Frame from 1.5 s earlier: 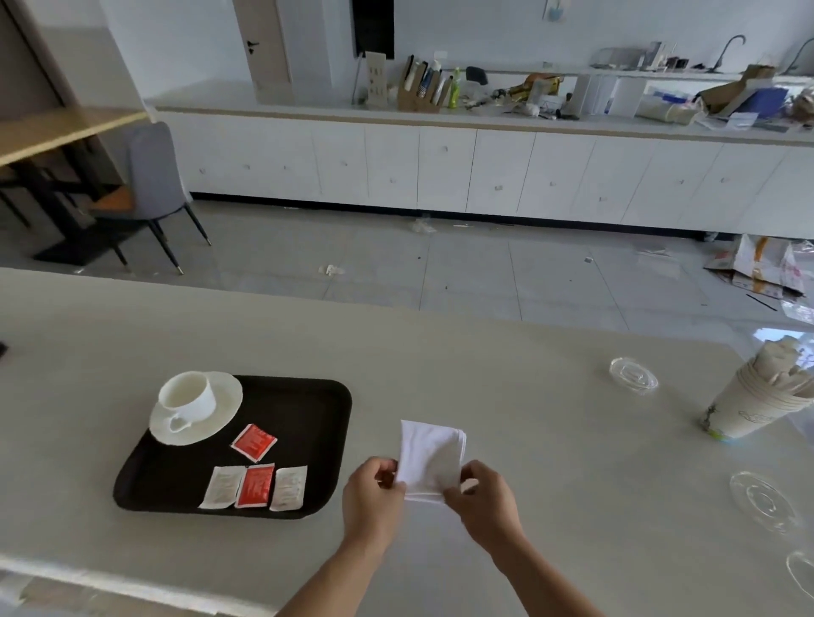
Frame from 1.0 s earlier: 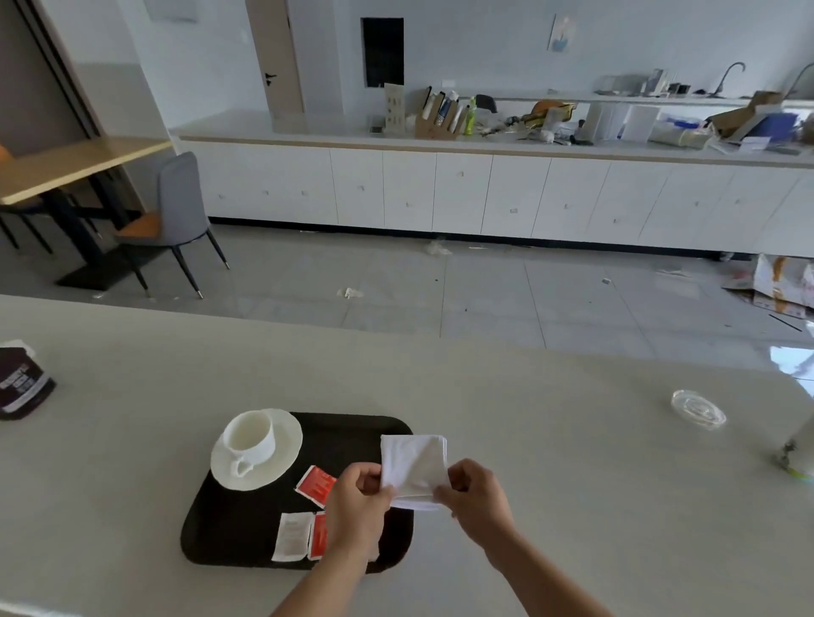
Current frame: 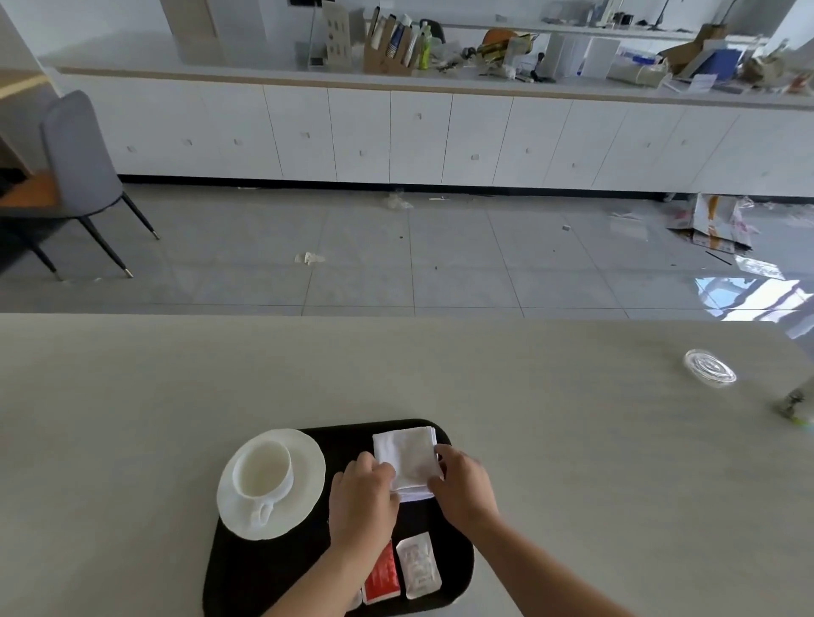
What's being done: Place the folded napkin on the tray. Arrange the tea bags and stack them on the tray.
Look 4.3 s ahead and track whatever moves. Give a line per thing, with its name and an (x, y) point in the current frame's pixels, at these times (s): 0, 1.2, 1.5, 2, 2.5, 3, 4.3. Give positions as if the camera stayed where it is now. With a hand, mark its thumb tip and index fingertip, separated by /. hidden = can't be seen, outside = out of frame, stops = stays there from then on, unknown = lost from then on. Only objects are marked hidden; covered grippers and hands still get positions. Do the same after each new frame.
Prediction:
red tea bag packet: (383, 575) (383, 575) (383, 575) (383, 575) (383, 575) (383, 575) (365, 557)
white and brown tea bag packet: (355, 599) (355, 599) (355, 599) (355, 599) (355, 599) (343, 581) hidden
left hand: (399, 496)/(394, 481) (375, 518)/(379, 509) (344, 561)/(347, 545) outside/(259, 587) outside/(335, 584) (350, 587)/(335, 557) (363, 610)/(368, 563)
right hand: (440, 481)/(434, 461) (440, 498)/(439, 480) (444, 506)/(442, 476) (453, 524)/(458, 490) (402, 574)/(410, 536) (404, 571)/(412, 537) (386, 525)/(370, 523)

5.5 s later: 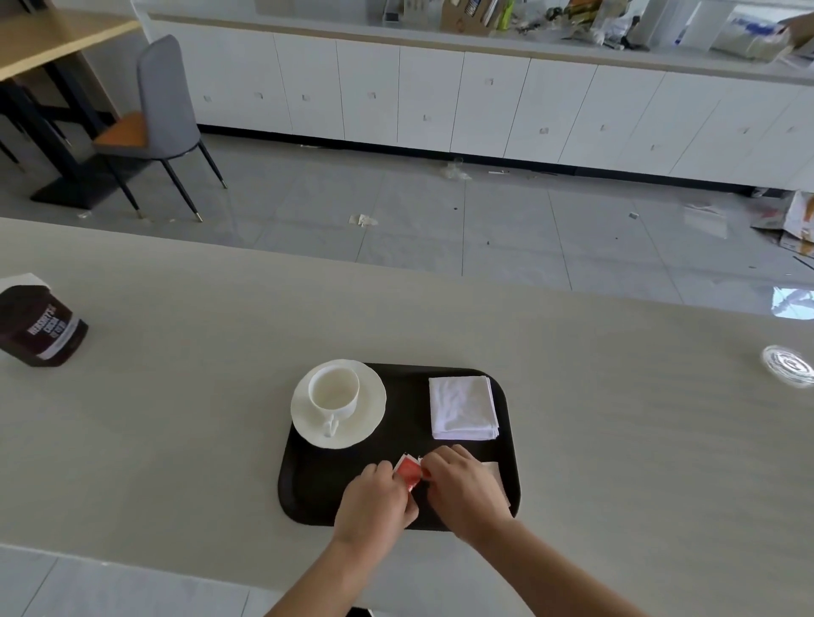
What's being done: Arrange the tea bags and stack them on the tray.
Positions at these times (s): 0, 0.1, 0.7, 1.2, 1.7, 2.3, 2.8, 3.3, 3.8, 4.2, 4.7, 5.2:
red tea bag packet: (412, 469) (432, 459) (422, 482) (413, 489) (438, 466) (412, 487) (426, 493) stops
white and brown tea bag packet: (495, 478) (495, 478) (495, 478) (495, 478) (495, 478) (495, 478) (495, 478) (486, 484) (491, 489) (484, 471) (474, 457) (474, 457)
left hand: (407, 515)/(396, 506) (406, 503)/(396, 509) (398, 477)/(394, 465) (403, 479)/(397, 469) (396, 480)/(396, 460) (403, 476)/(398, 469) (418, 479)/(409, 464) (418, 478)/(409, 467) (404, 494)/(403, 472) (395, 494)/(397, 470) stops
right hand: (435, 481)/(430, 481) (444, 465)/(432, 461) (424, 457)/(416, 452) (419, 469)/(416, 448) (451, 466)/(435, 458) (421, 485)/(421, 468) (438, 481)/(438, 473) (489, 476)/(484, 451) (488, 466)/(483, 466) (495, 448)/(489, 453) (475, 503)/(469, 480) (467, 476)/(469, 482)

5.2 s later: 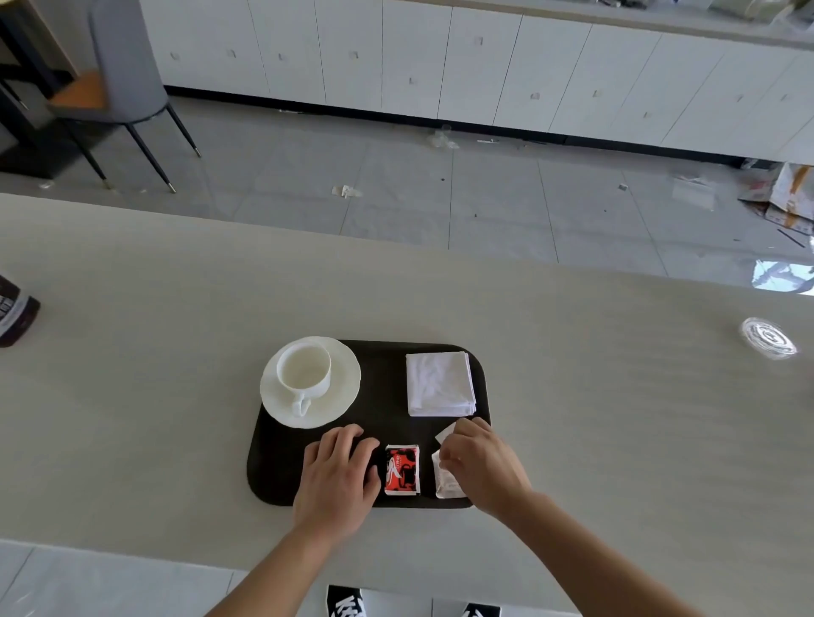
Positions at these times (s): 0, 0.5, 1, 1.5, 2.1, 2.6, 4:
white and brown tea bag packet: (445, 478) (442, 462) (453, 461) (451, 459) (450, 458) (438, 471) (435, 470)
right hand: (442, 454)/(445, 459) (446, 470)/(451, 462) (480, 435)/(463, 438) (471, 442)/(466, 445) (469, 444)/(466, 445) (445, 461)/(454, 453) (448, 442)/(449, 438)

